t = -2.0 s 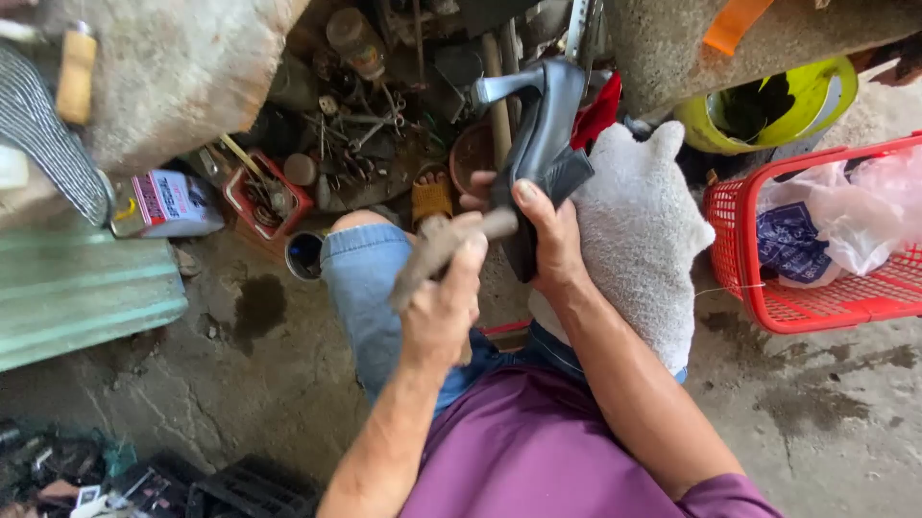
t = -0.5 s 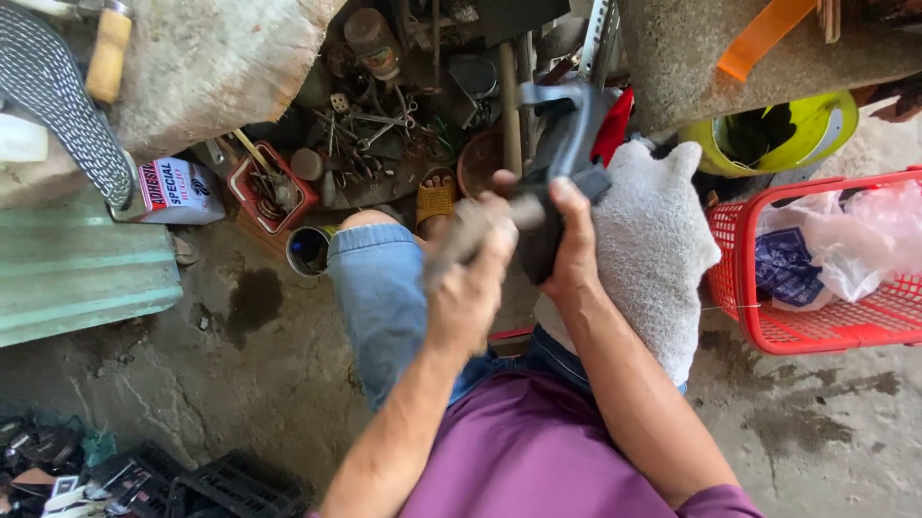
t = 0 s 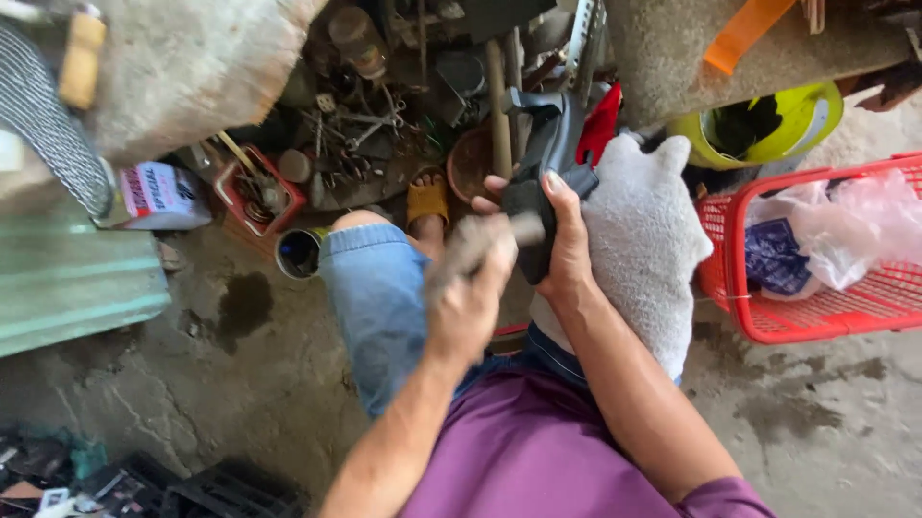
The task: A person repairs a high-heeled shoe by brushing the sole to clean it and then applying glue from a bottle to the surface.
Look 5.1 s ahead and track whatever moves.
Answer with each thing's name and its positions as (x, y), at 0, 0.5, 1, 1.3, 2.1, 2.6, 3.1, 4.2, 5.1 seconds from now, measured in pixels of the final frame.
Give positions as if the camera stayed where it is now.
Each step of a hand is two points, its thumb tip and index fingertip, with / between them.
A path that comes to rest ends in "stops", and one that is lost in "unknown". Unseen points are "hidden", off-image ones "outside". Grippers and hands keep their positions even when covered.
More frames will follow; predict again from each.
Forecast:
black high-heeled shoe: (547, 173) (547, 172) (549, 177) (573, 183) (628, 377) (662, 277) (656, 242) (654, 257) (657, 286)
claw hammer with wooden handle: (473, 253) (462, 258) (452, 262) (432, 248) (569, 390) (558, 342) (530, 327) (555, 287) (550, 297)
left hand: (510, 239)/(516, 219) (488, 210)/(480, 206) (502, 232)/(505, 259) (481, 237)/(480, 219) (603, 404)/(595, 350) (583, 357)/(576, 300) (558, 338)/(563, 340) (608, 289)/(612, 261) (574, 304)/(581, 275)
right hand: (547, 176)/(506, 170) (549, 188)/(492, 179) (555, 195)/(514, 167) (513, 243)/(532, 168) (641, 423)/(655, 366) (659, 323)/(696, 261) (645, 294)/(696, 240) (638, 299)/(684, 251) (659, 338)/(700, 294)

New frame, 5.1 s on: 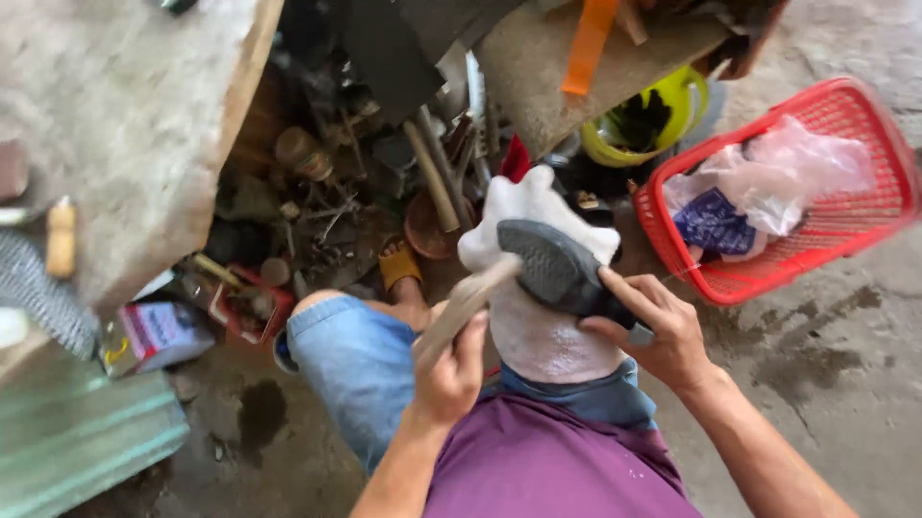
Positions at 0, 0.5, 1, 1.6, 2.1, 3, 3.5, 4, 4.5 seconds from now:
black high-heeled shoe: (568, 276) (582, 285) (567, 264) (557, 256) (546, 249) (534, 238) (541, 265) stops
claw hammer with wooden handle: (460, 311) (462, 290) (450, 262) (436, 229) (453, 237) (476, 291) (437, 354) (453, 306) (444, 267)
left hand: (479, 310)/(480, 285) (488, 295)/(488, 291) (478, 256)/(481, 258) (453, 260)/(467, 250) (483, 242)/(477, 223) (499, 292)/(495, 292) (464, 358)/(460, 349) (474, 304)/(474, 309) (489, 250)/(484, 242)
right hand: (588, 320)/(599, 271) (605, 326)/(615, 276) (586, 304)/(592, 252) (578, 298)/(582, 245) (562, 287)/(568, 236) (545, 282)/(558, 233) (561, 306)/(567, 257) (556, 308)/(558, 262) (558, 305)/(557, 254)

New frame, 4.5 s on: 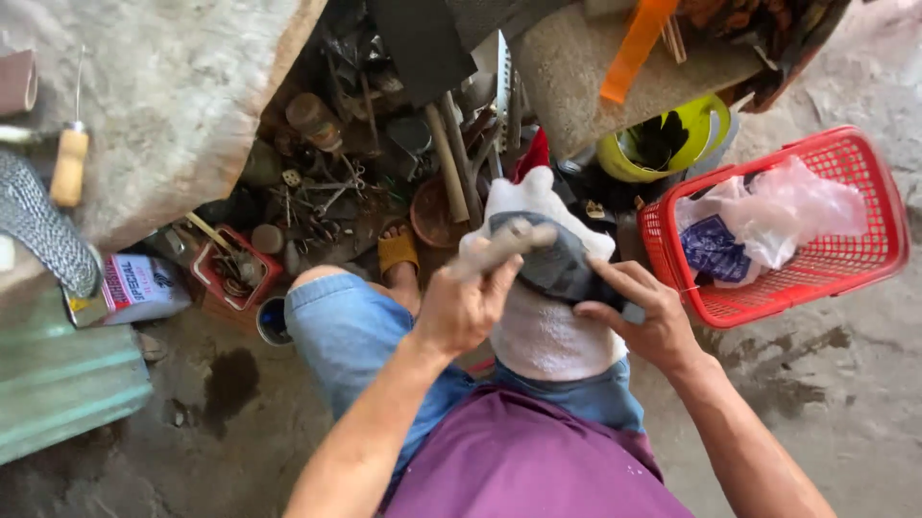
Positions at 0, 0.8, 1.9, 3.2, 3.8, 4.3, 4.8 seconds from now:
black high-heeled shoe: (562, 269) (586, 299) (562, 242) (550, 248) (549, 248) (555, 260) (569, 291)
claw hammer with wooden handle: (493, 253) (479, 286) (468, 311) (492, 278) (498, 265) (485, 249) (468, 303)
left hand: (546, 241)/(535, 234) (497, 286)/(497, 278) (486, 318)/(483, 307) (519, 286)/(520, 271) (533, 268)/(519, 262) (527, 258)/(519, 240) (486, 312)/(477, 299)
right hand: (579, 309)/(586, 258) (595, 340)/(611, 290) (570, 284)/(589, 234) (553, 287)/(574, 240) (555, 285)/(574, 236) (565, 298)/(575, 247) (581, 328)/(594, 282)

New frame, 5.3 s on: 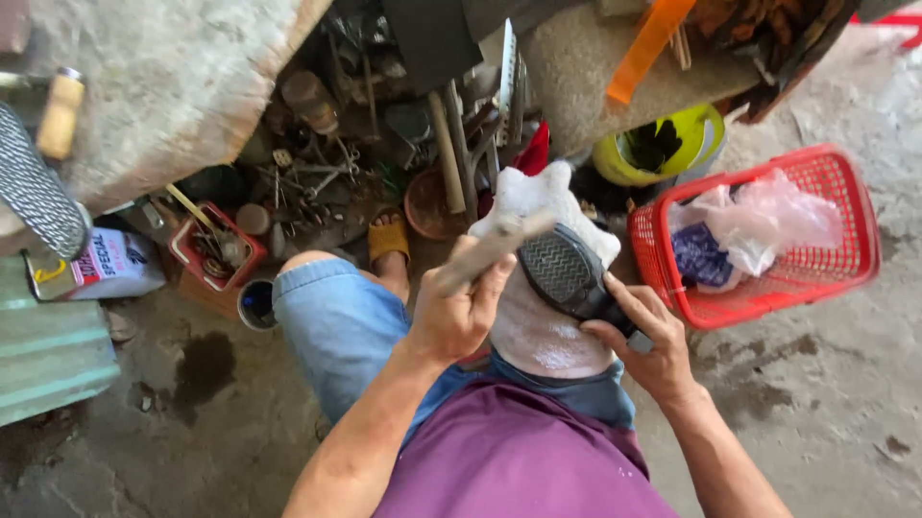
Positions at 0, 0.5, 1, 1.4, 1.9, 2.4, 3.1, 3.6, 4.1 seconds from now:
black high-heeled shoe: (578, 283) (592, 282) (575, 233) (567, 230) (577, 223) (587, 256) (575, 257) (518, 443) outside
claw hammer with wooden handle: (484, 256) (481, 252) (484, 268) (494, 259) (507, 289) (228, 124) (176, 78) stops
left hand: (513, 262)/(512, 263) (530, 248)/(520, 247) (509, 266)/(497, 264) (513, 266)/(513, 265) (515, 302)/(514, 279) (221, 132)/(167, 55) (554, 323)/(534, 274) (456, 455)/(477, 441) outside
right hand: (588, 323)/(607, 276) (592, 324)/(620, 274) (578, 277)/(602, 226) (571, 269)/(594, 221) (579, 274)/(606, 225) (575, 315)/(622, 253) (531, 370)/(570, 307) (655, 368)/(639, 327) outside/(534, 492)

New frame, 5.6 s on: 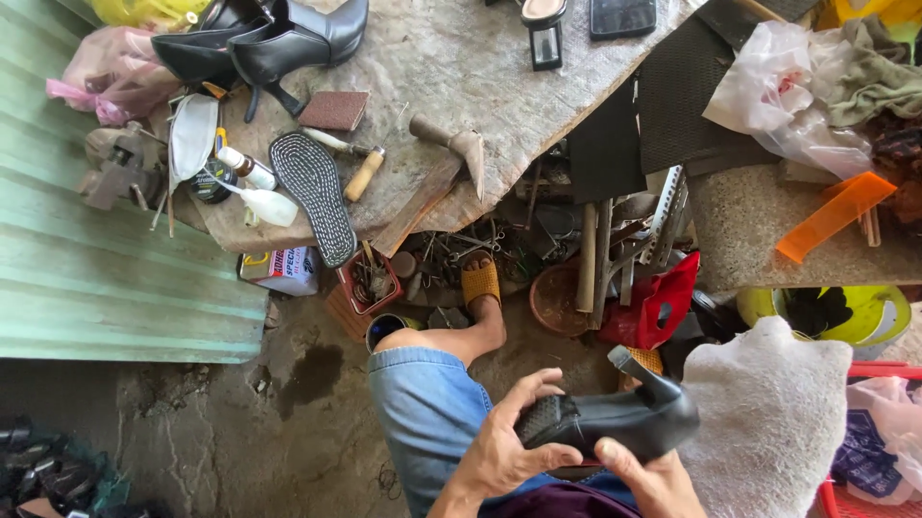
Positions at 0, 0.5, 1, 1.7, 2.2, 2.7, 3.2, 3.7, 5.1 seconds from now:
black high-heeled shoe: (608, 420) (674, 421) (745, 421) (750, 457) (773, 498) (773, 480) stops
small white glue bottle: (269, 207) (269, 207) (271, 271) (509, 400) (623, 443) (664, 435) stops
left hand: (576, 459)/(559, 374) (274, 216)/(221, 205) (283, 268)/(267, 260) (524, 411)/(500, 375) (644, 462)/(628, 412) (688, 454)/(678, 405) (686, 451)/(677, 403) (680, 447)/(672, 400) (690, 449)/(677, 408)

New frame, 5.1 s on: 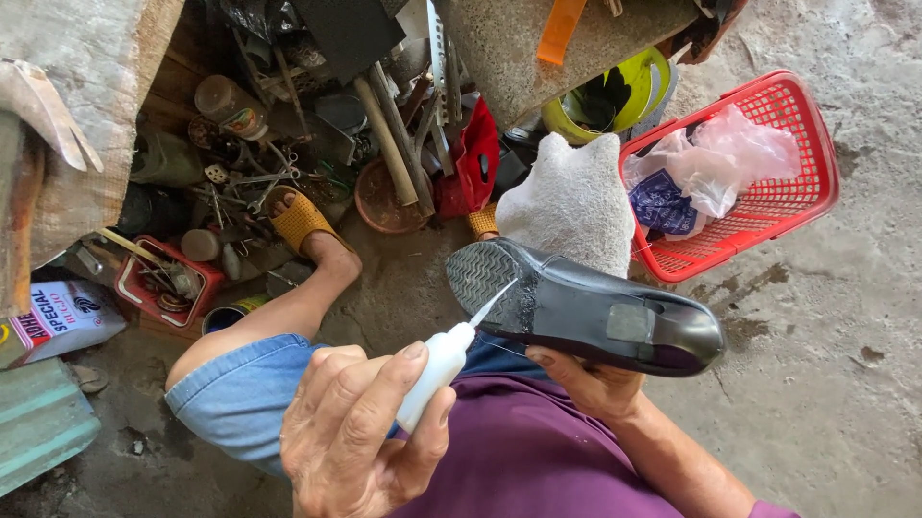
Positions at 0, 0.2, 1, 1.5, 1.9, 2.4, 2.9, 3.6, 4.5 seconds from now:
black high-heeled shoe: (583, 309) (583, 310) (594, 311) (606, 301) (608, 298) (617, 292) (622, 279) (620, 272) (599, 259)
small white glue bottle: (434, 374) (435, 377) (444, 364) (450, 354) (459, 348) (462, 352) (459, 367) (469, 345) (476, 359)
left hand: (446, 389)/(415, 353) (447, 393)/(417, 355) (457, 383)/(427, 345) (461, 377)/(433, 337) (472, 369)/(444, 326) (475, 371)/(449, 330) (472, 383)/(447, 343) (484, 365)/(459, 325) (489, 377)/(464, 339)
right hand: (539, 356)/(554, 336) (540, 356)/(557, 345) (551, 355)/(578, 328) (560, 344)/(603, 305) (563, 342)/(613, 300) (570, 331)/(612, 295) (575, 318)/(626, 277) (586, 307)/(636, 267) (614, 288)/(630, 239)

